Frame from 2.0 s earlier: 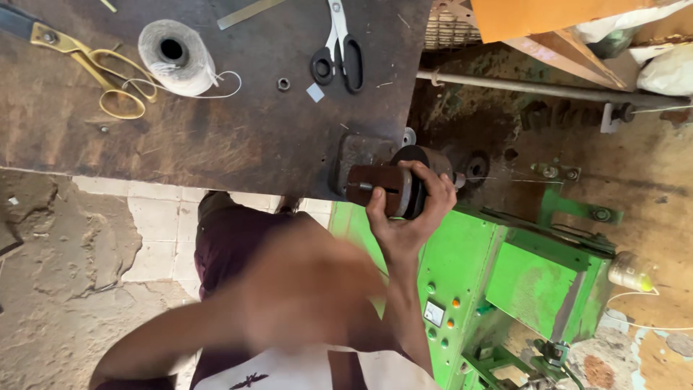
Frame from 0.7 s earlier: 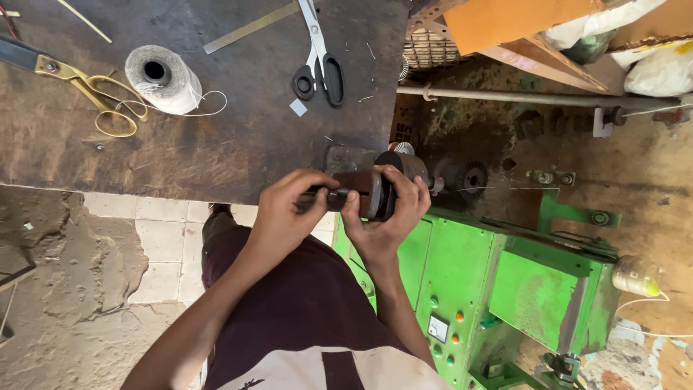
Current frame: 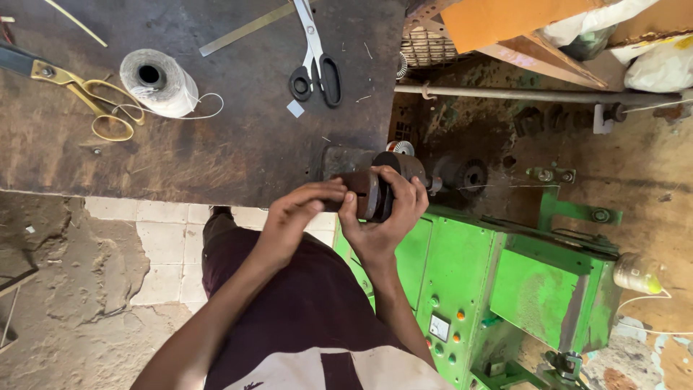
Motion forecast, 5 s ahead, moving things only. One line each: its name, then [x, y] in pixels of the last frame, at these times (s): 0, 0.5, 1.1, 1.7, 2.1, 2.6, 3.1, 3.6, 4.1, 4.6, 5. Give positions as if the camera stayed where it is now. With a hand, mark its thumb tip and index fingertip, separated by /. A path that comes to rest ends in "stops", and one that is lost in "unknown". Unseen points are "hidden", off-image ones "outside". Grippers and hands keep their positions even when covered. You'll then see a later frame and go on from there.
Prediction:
brown slotted winding former: [355, 191] [353, 190] [354, 191] [362, 194] [357, 191] [367, 201] [365, 197] [355, 192] [339, 186] [339, 184] [349, 194]
blue metal crank handle: hidden hidden hidden [439, 190] [432, 188] [435, 177] [449, 155] [434, 213] [415, 189] [419, 181] [430, 188]
left hand: [326, 200]/[346, 191] [317, 149]/[299, 114] [318, 179]/[299, 152] [347, 197]/[343, 185] [347, 195]/[342, 181] [334, 184]/[327, 185] [328, 186]/[324, 183] [326, 190]/[320, 183] [322, 188]/[316, 181] [320, 180]/[316, 177] [323, 191]/[319, 178]
right hand: [350, 194]/[385, 172] [350, 193]/[383, 172] [352, 194]/[383, 174] [445, 198]/[467, 173] [403, 202]/[406, 187] [415, 151]/[416, 134] [440, 111]/[460, 100] [434, 255]/[452, 241] [396, 208]/[398, 192] [407, 199]/[406, 173] outside

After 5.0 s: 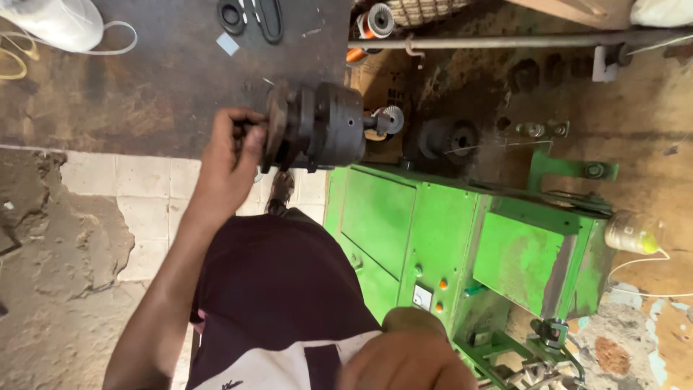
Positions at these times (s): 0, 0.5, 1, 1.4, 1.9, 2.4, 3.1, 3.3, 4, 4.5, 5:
brown slotted winding former: [285, 127] [285, 127] [285, 127] [285, 127] [275, 123] [287, 113] [283, 118] [275, 122] [274, 91] [287, 112] [289, 111]
thin copper wire: hidden hidden [273, 195] [264, 161] hidden hidden hidden hidden hidden hidden hidden
left hand: [260, 130]/[258, 118] [269, 223]/[277, 192] [254, 195]/[248, 174] [240, 161]/[238, 149] [243, 109]/[243, 99] [259, 125]/[260, 119] [263, 139]/[258, 122] [257, 166]/[263, 138] [261, 116]/[261, 98] [269, 133]/[264, 116] [269, 143]/[265, 133]
right hand: outside [303, 196]/[301, 186] [287, 199]/[286, 191] [281, 181]/[280, 171] [281, 116]/[285, 107] [261, 173]/[265, 161] [278, 82]/[292, 74] [271, 92]/[286, 82] [248, 152]/[254, 139] [217, 48]/[222, 25] [237, 36]/[251, 20]

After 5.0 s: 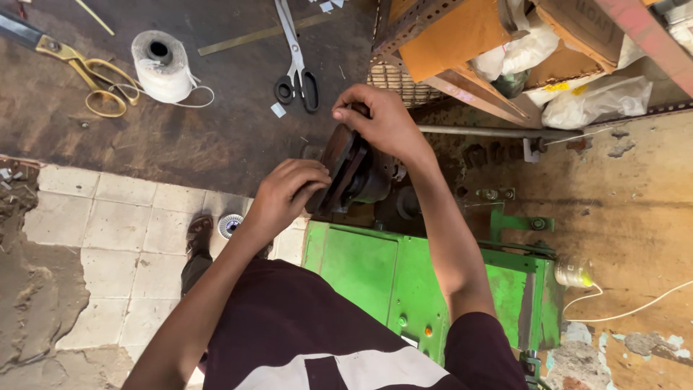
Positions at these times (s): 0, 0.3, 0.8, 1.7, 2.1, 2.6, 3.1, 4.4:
brown slotted winding former: [339, 163] [333, 169] [333, 169] [326, 178] [321, 177] [310, 178] [317, 174] [317, 174]
thin copper wire: hidden hidden hidden hidden hidden hidden [312, 208] [326, 176]
left hand: [322, 185]/[322, 177] [310, 152]/[305, 150] [319, 147]/[318, 146] [315, 208]/[312, 184] [314, 226]/[306, 207] [312, 250]/[314, 248] [306, 241]/[308, 248] [307, 239]/[307, 243]
right hand: [323, 109]/[330, 101] [372, 119]/[374, 116] [391, 136]/[397, 128] [299, 262]/[296, 249] [371, 228]/[367, 223] [364, 187]/[368, 182] [375, 150]/[378, 144] [371, 171]/[370, 164]

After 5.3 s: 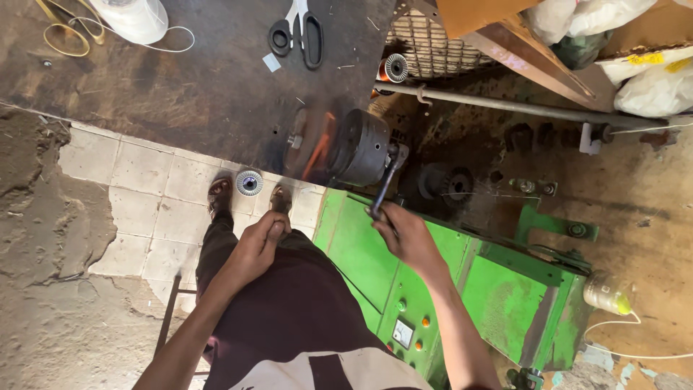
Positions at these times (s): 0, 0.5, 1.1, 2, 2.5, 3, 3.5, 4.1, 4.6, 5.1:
blue metal crank handle: [387, 182] [410, 121] [390, 186] [405, 180] [399, 149] [428, 141] [394, 159] [423, 148] [398, 155] [424, 134]
right hand: [374, 224]/[379, 212] [420, 89]/[426, 71] [378, 228]/[379, 214] [410, 218]/[415, 199] [382, 148]/[378, 131] [456, 144]/[467, 127] [369, 188]/[370, 175] [449, 159]/[462, 144] [369, 167]/[369, 155] [452, 134]/[470, 121]

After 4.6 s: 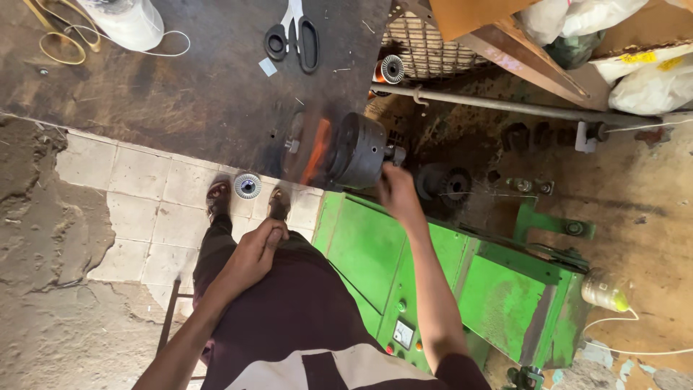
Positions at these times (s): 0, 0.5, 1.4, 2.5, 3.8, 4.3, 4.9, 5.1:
blue metal crank handle: [396, 158] [421, 137] [415, 118] [421, 126] [388, 185] [408, 118] [392, 162] [396, 124]
right hand: [367, 170]/[367, 159] [449, 137]/[467, 124] [427, 88]/[436, 70] [444, 116]/[458, 99] [375, 231]/[375, 216] [416, 92]/[422, 80] [364, 181]/[370, 176] [400, 112]/[397, 101]

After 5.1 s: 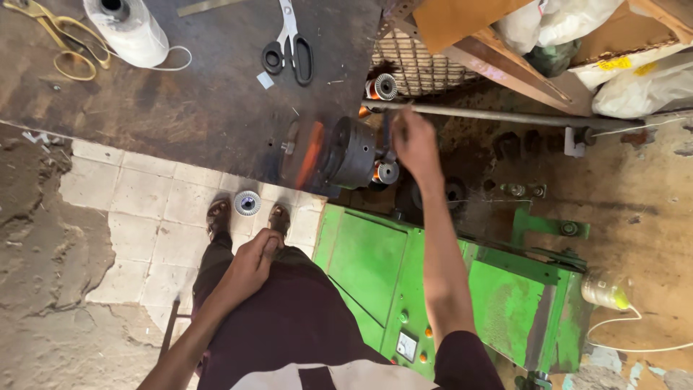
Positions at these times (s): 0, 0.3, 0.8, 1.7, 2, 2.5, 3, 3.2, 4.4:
blue metal crank handle: [389, 132] [411, 148] [388, 161] [384, 169] [399, 123] [378, 188] [407, 122] [408, 152] [390, 187]
right hand: [392, 121]/[388, 110] [431, 158]/[444, 144] [370, 170]/[372, 163] [356, 189]/[365, 182] [409, 101]/[416, 87] [362, 226]/[375, 221] [424, 102]/[435, 92] [423, 167]/[438, 158] [377, 226]/[387, 221]

